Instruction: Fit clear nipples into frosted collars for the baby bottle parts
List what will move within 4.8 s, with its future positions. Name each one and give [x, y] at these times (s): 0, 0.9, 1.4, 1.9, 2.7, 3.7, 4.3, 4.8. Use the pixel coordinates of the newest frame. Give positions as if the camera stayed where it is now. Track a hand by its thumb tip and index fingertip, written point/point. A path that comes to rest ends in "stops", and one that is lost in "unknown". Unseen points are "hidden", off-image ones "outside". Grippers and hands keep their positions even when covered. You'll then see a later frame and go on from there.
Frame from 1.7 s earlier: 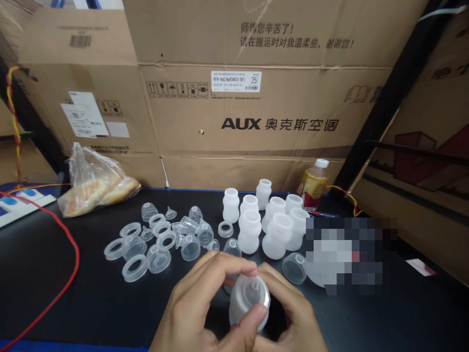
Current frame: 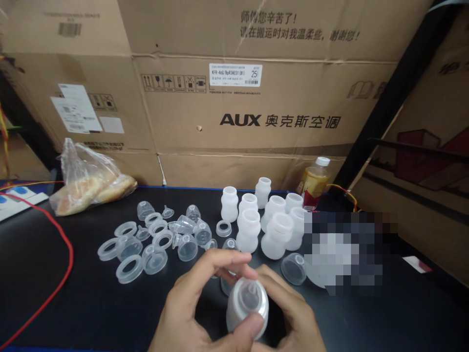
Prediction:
frosted baby bottle with collar: [246, 311] [246, 311] [247, 308] [247, 306] [271, 305] [262, 312] stops
clear silicone nipple: [250, 295] [250, 296] [251, 292] [253, 290] [277, 294] [266, 288] stops
clear dome bottle cap: [228, 283] [228, 283] [228, 283] [228, 283] [232, 276] [268, 284] stops
left hand: [253, 310]/[249, 262] [254, 315]/[249, 265] [257, 315]/[250, 277] [250, 315]/[235, 275] [225, 274]/[231, 273] [285, 302]/[276, 272] [282, 297]/[268, 262] [292, 300]/[271, 265]
right hand: [230, 331]/[235, 285] [230, 327]/[236, 284] [244, 321]/[265, 275] [246, 315]/[265, 295] [264, 320]/[288, 303] [255, 326]/[283, 302] [269, 313]/[278, 287] [271, 317]/[278, 288]

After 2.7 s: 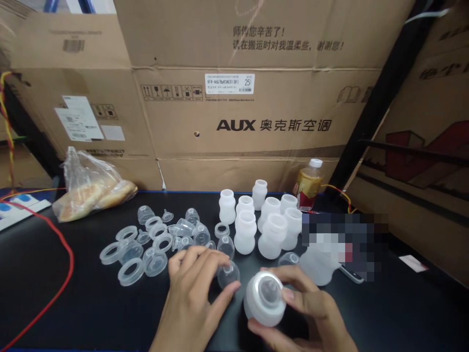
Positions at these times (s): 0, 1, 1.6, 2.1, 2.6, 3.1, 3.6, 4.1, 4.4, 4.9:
frosted baby bottle with collar: [264, 300] [255, 306] [255, 305] [255, 305] [256, 306] [258, 301] [256, 302] [257, 307] [258, 303] [263, 263]
clear silicone nipple: [269, 289] [260, 284] [258, 284] [258, 283] [260, 286] [262, 284] [259, 283] [262, 265] [264, 257] [267, 245]
clear dome bottle cap: [229, 276] [259, 279] [257, 280] [256, 279] [259, 282] [261, 281] [259, 281] [258, 297] [254, 297] [269, 246]
left hand: [222, 274]/[227, 272] [274, 296]/[265, 267] [272, 291]/[257, 258] [278, 291]/[260, 260] [268, 291]/[268, 266] [258, 294]/[273, 273] [255, 295]/[268, 272] [255, 295]/[269, 280] [257, 296]/[268, 269] [200, 265]/[205, 244]
right hand: [258, 316]/[279, 297] [249, 321]/[276, 297] [264, 309]/[270, 283] [266, 313]/[270, 284] [264, 309]/[276, 276] [259, 307]/[270, 270] [252, 308]/[268, 267] [256, 306]/[264, 272] [259, 305]/[267, 268] [267, 269]/[286, 240]

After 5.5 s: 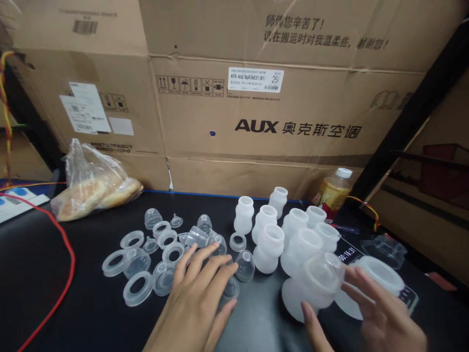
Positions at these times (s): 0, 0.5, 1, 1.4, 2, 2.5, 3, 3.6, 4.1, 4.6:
clear silicone nipple: [231, 289] [230, 289] [203, 263] [198, 261] [207, 264] [208, 263] [208, 263] [208, 263] [243, 319] [240, 318]
frosted collar ring: [237, 242] [237, 242] [237, 242] [237, 242] hidden hidden [232, 254] [316, 216] [281, 228] [283, 230]
left hand: [219, 289]/[239, 272] [215, 282]/[234, 293] [188, 264]/[195, 274] [179, 264]/[187, 275] [186, 268]/[195, 279] [188, 268]/[197, 279] [188, 268]/[196, 279] [189, 267]/[197, 278] [235, 306]/[237, 324] [239, 308]/[239, 322]

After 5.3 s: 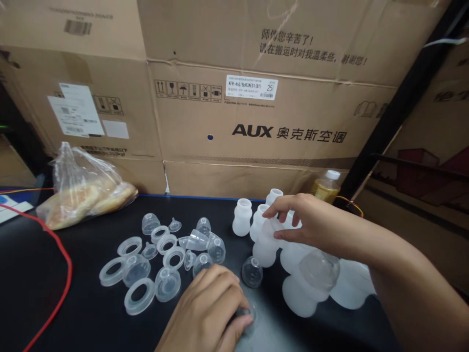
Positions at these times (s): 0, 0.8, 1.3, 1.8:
clear silicone nipple: [245, 317] [240, 309] [240, 308] [236, 302]
left hand: [233, 308]/[241, 318] [229, 301]/[238, 315] [229, 300]/[239, 313] [224, 291]/[235, 298]
right hand: [271, 235]/[264, 221] [269, 241]/[253, 227] [267, 245]/[256, 236] [270, 247]/[253, 236]

